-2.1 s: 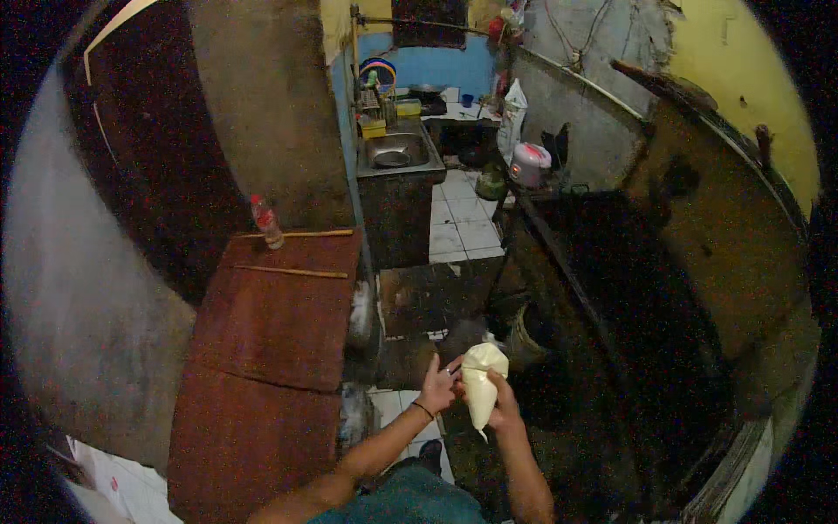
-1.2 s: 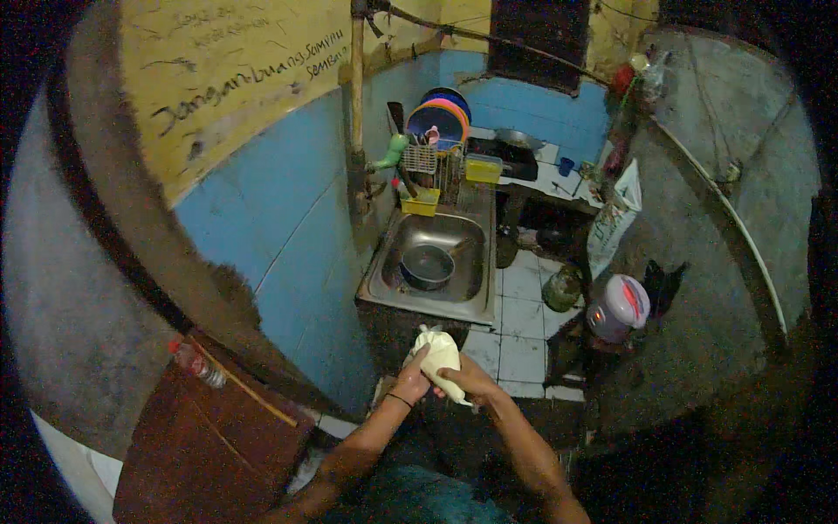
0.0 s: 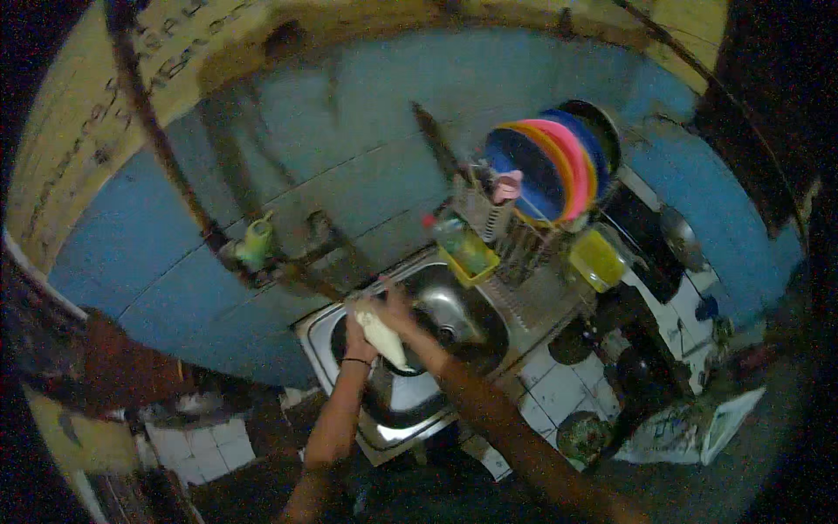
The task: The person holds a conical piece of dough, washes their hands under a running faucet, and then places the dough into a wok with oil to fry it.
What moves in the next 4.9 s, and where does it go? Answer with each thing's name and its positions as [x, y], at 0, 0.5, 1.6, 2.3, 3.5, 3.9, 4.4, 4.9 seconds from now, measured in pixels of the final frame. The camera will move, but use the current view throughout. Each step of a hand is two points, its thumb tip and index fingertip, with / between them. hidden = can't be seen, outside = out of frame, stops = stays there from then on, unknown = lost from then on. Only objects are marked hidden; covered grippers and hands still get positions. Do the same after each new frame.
cream-colored cone-shaped bag of dough: [382, 338] [402, 318] [404, 321] [407, 304] [407, 300] [411, 296] [390, 289] [397, 303]
left hand: [352, 308]/[369, 301] [387, 298]/[392, 292] [395, 328]/[388, 314] [376, 308]/[379, 299] [380, 328]/[383, 321] [365, 314]/[375, 308] [373, 302]/[396, 305] [392, 301]/[395, 293]
right hand: [362, 301]/[372, 280] [404, 312]/[396, 308] [394, 318]/[393, 318] [416, 316]/[402, 313] [397, 294]/[396, 293] [396, 297]/[393, 298] [383, 307]/[384, 306] [396, 337]/[404, 337]

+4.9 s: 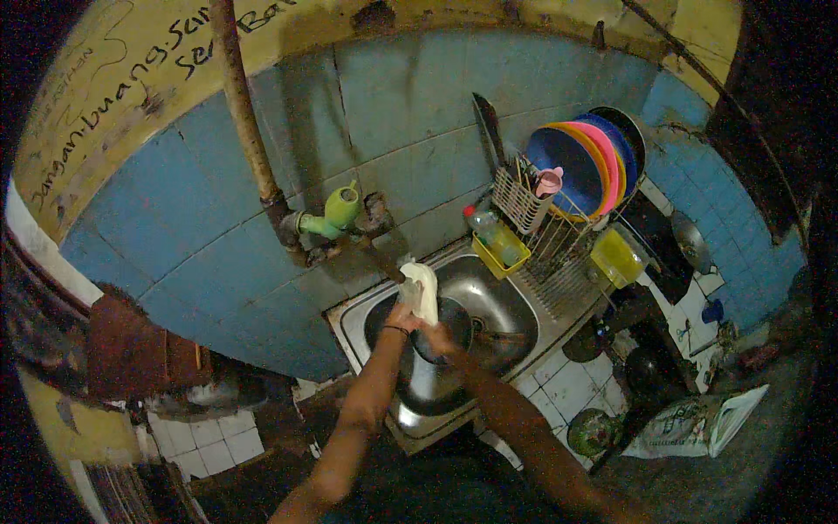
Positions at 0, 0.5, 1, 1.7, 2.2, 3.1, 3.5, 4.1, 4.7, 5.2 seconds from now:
cream-colored cone-shaped bag of dough: [422, 291] [422, 313] [418, 315] [671, 232] [707, 239] [678, 261] [678, 249] stops
left hand: [419, 288]/[419, 281] [429, 317]/[417, 300] [435, 323]/[414, 302] [669, 240]/[668, 218] [696, 233]/[703, 225] [671, 269]/[668, 261] [671, 254]/[668, 251] [652, 297]/[646, 297] [645, 301]/[642, 308] [662, 289]/[657, 295]
right hand: [420, 325]/[427, 326] [356, 213]/[345, 157] [370, 217]/[365, 218] [679, 236]/[671, 222] [715, 238]/[712, 239] [687, 263]/[687, 261] [681, 261]/[683, 254] [682, 259]/[683, 249] [679, 253]/[681, 238] [686, 254]/[688, 246]

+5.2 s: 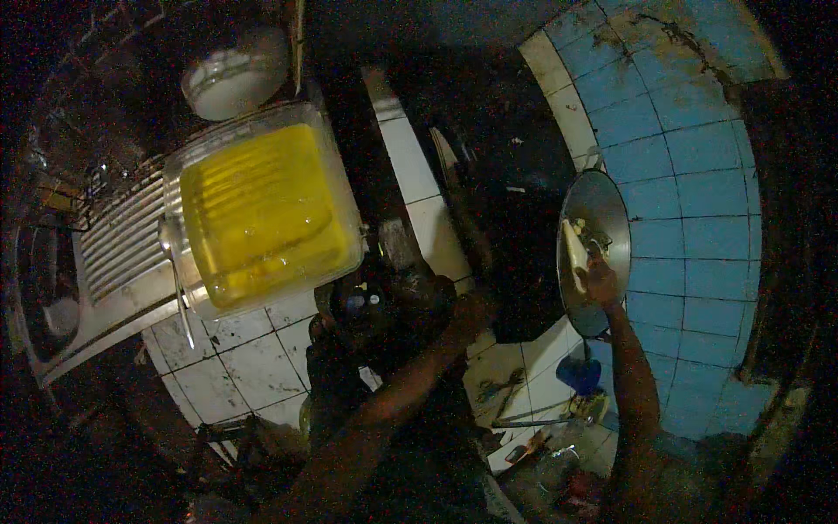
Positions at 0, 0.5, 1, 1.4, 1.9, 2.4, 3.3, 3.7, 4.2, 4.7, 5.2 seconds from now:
cream-colored cone-shaped bag of dough: [576, 252] [583, 258] [574, 257] [587, 255] [620, 262] [624, 258] [640, 276] [641, 272] [648, 275] [665, 267] [667, 430]
metal mixer beaters: [593, 234] [593, 234] [593, 234] [593, 234] [593, 234] [593, 234] [562, 233] [568, 231] [576, 232] [597, 199] [32, 350]
left hand: [495, 302]/[483, 303] [505, 304]/[491, 304] [467, 314]/[456, 310] [440, 353]/[432, 341] [547, 323]/[547, 308] [583, 305]/[581, 290] [535, 227]/[536, 218] [543, 228]/[540, 222] [557, 228]/[556, 220] [570, 204]/[547, 200] [49, 366]/[58, 367]
right hand: [578, 272]/[591, 258] [575, 272]/[592, 256] [563, 275]/[583, 245] [556, 262]/[572, 239] [550, 253]/[556, 240] [542, 239]/[552, 222] [564, 283]/[566, 269] [570, 277]/[570, 264] [581, 285]/[578, 273] [611, 276]/[609, 258] [276, 397]/[272, 363]

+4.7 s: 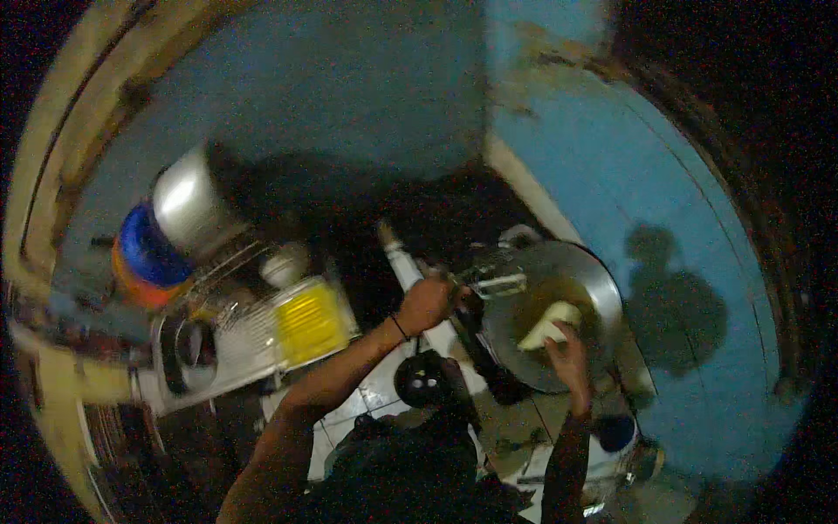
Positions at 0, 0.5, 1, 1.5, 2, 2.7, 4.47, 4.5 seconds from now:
cream-colored cone-shaped bag of dough: [551, 325] [388, 422] hidden hidden hidden hidden hidden hidden
metal mixer beaters: [491, 283] [189, 356] [174, 355] [172, 350] [192, 341] [213, 342] [165, 322] [165, 322]
left hand: [464, 294]/[456, 294] [194, 367]/[198, 372] [180, 365]/[183, 368] [173, 365]/[175, 365] [188, 359]/[190, 357] [213, 341]/[214, 338] [168, 326]/[172, 321] [167, 327]/[172, 323]
right hand: [547, 340]/[555, 323] [290, 379]/[295, 370] [133, 322]/[136, 315] [168, 326]/[170, 325] [199, 353]/[200, 356] [165, 304]/[168, 295] [227, 283]/[223, 276] [227, 283]/[223, 276]

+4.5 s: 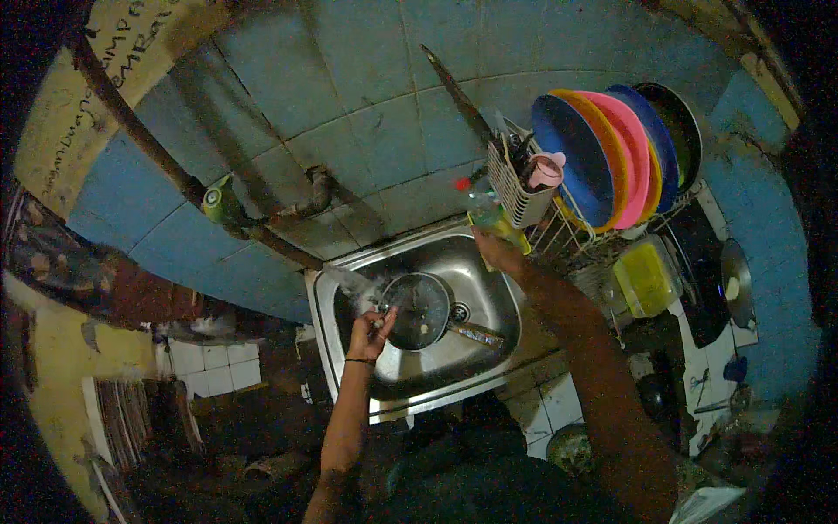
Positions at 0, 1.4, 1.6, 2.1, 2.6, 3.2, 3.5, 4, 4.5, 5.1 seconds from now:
metal mixer beaters: [382, 304] [396, 293] [388, 286] [384, 296] [380, 284] [378, 292] [382, 294] [387, 291] [393, 289] [396, 281]
yellow dish sponge: hidden [424, 263] [406, 249] [400, 281] [399, 271] [400, 273] [413, 263] [414, 271] [416, 278] [432, 277]
left hand: [377, 312]/[377, 304] [387, 284]/[397, 297] [382, 287]/[391, 300] [382, 293]/[393, 303] [395, 289]/[398, 284] [397, 305]/[396, 308] [398, 300]/[381, 291] [406, 302]/[390, 290] [402, 309]/[389, 294] [403, 285]/[398, 281]
right hand: [486, 245]/[480, 235] [401, 272]/[411, 271] [396, 247]/[398, 253] [382, 280]/[393, 273] [391, 273]/[400, 252] [396, 273]/[400, 260] [403, 249]/[412, 260] [377, 283]/[391, 266] [413, 259]/[413, 262] [439, 257]/[431, 260]

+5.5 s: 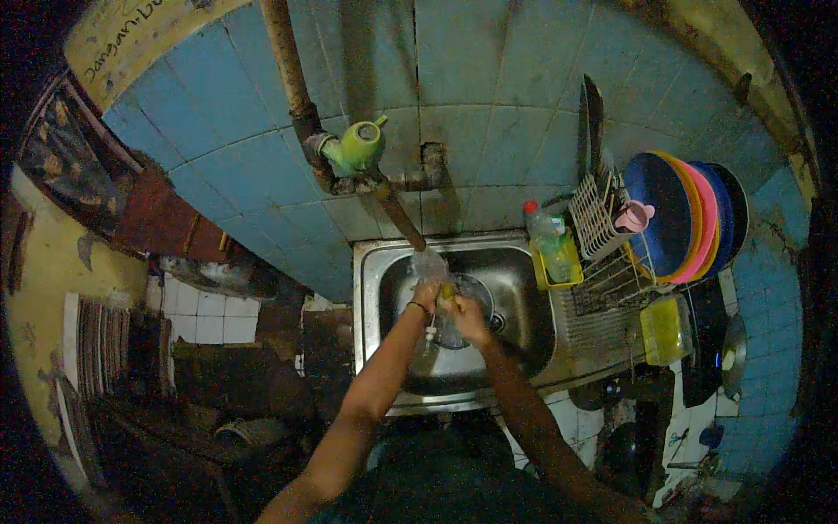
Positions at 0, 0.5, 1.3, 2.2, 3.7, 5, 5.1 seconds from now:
metal mixer beaters: [432, 321] [443, 311] [457, 319] [455, 318] [434, 311] [449, 304] [459, 300]
yellow dish sponge: [446, 295] [460, 268] [468, 265] [473, 288] [454, 282] [460, 287] [475, 295]
left hand: [443, 286]/[439, 274] [458, 279]/[454, 265] [456, 266]/[450, 262] [440, 269]/[441, 268] [442, 279]/[440, 270] [421, 250]/[440, 253] [425, 238]/[447, 245]
right hand: [449, 305]/[449, 307] [456, 272]/[457, 270] [461, 262]/[467, 257] [482, 281]/[481, 283] [446, 279]/[455, 272] [463, 280]/[448, 290] [492, 283]/[472, 280]

